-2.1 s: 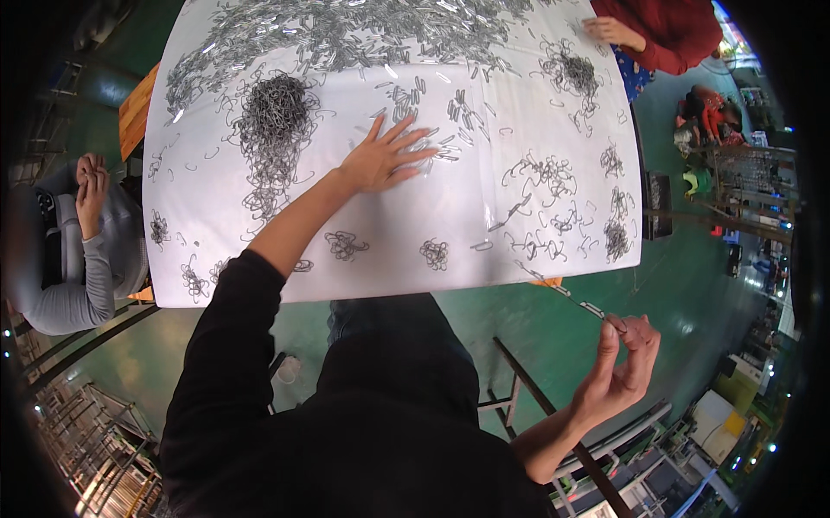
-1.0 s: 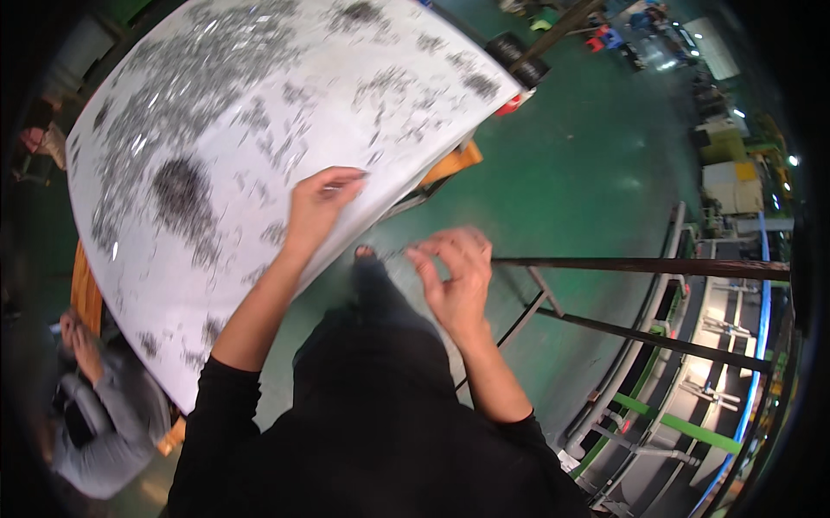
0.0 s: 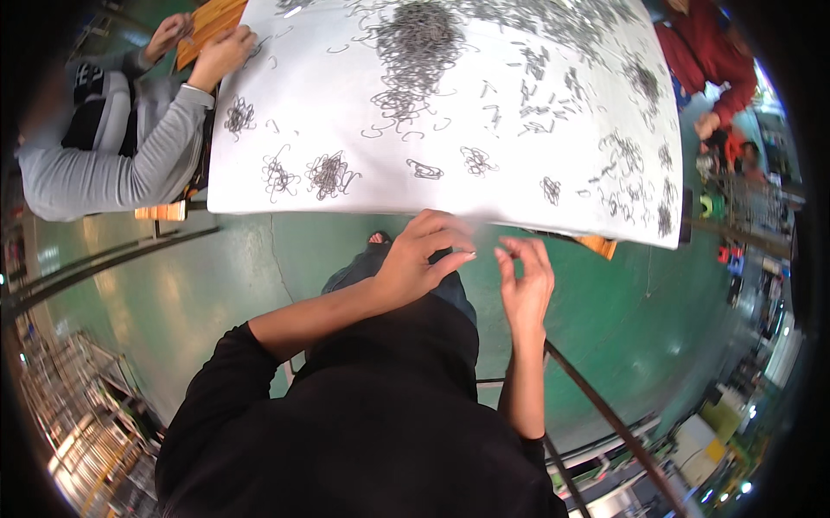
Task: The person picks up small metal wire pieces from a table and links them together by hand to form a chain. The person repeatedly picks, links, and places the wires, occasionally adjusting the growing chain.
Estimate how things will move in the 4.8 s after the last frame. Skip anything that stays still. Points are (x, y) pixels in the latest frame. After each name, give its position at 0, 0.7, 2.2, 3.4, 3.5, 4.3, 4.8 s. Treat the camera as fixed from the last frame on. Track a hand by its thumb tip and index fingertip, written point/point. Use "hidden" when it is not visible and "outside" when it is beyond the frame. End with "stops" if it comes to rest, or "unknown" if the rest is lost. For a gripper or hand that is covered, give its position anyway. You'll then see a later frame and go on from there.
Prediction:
chain of linked metal wire pieces: hidden hidden hidden (491, 257) (492, 258) (447, 251) (442, 243)
small oblong metal link: hidden hidden hidden hidden hidden (464, 115) (447, 228)
left hand: (464, 257)/(469, 248) (414, 251)/(411, 241) (402, 263)/(399, 253) (476, 219)/(486, 203) (474, 173)/(482, 161) (453, 129)/(459, 120) (440, 236)/(440, 227)
right hand: (498, 247)/(501, 239) (420, 73)/(421, 64) (419, 118)/(419, 114) (496, 273)/(506, 273) (497, 277)/(507, 277) (463, 265)/(469, 265) (439, 247)/(446, 246)

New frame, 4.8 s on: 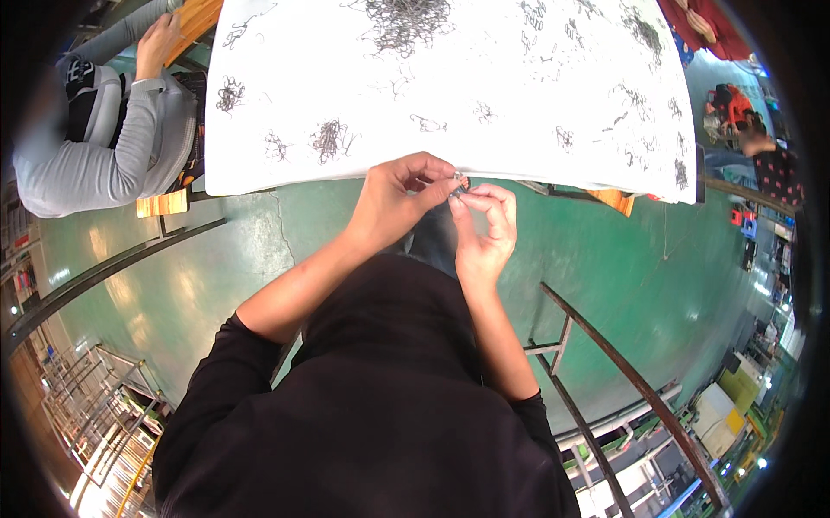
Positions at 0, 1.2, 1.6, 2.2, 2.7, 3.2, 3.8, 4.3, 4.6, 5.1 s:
chain of linked metal wire pieces: (455, 194) (413, 171) (455, 182) (500, 196) (497, 189) (482, 194) (465, 172) (451, 154) (451, 159) (458, 179)
curved metal wire hook: hidden (463, 51) (484, 173) hidden hidden hidden hidden hidden hidden hidden
small oblong metal link: hidden hidden hidden hidden (470, 65) (492, 175) hidden hidden hidden hidden
curved metal wire hook: hidden hidden hidden hidden hidden hidden hidden hidden (453, 34) (479, 51)
left hand: (453, 186)/(451, 177) (438, 203)/(438, 190) (451, 203)/(455, 192) (483, 186)/(495, 166) (471, 70)/(467, 64) (485, 178)/(484, 173) (470, 181)/(472, 170) (477, 187)/(477, 172) (476, 191)/(476, 176) (469, 199)/(468, 190)
right hand: (452, 199)/(461, 197) (459, 51)/(463, 52) (490, 164)/(509, 148) (519, 214)/(546, 216) (510, 215)/(535, 215) (488, 201)/(510, 199) (496, 164)/(506, 158) (457, 42)/(456, 38) (458, 37)/(459, 35) (481, 49)/(482, 49)

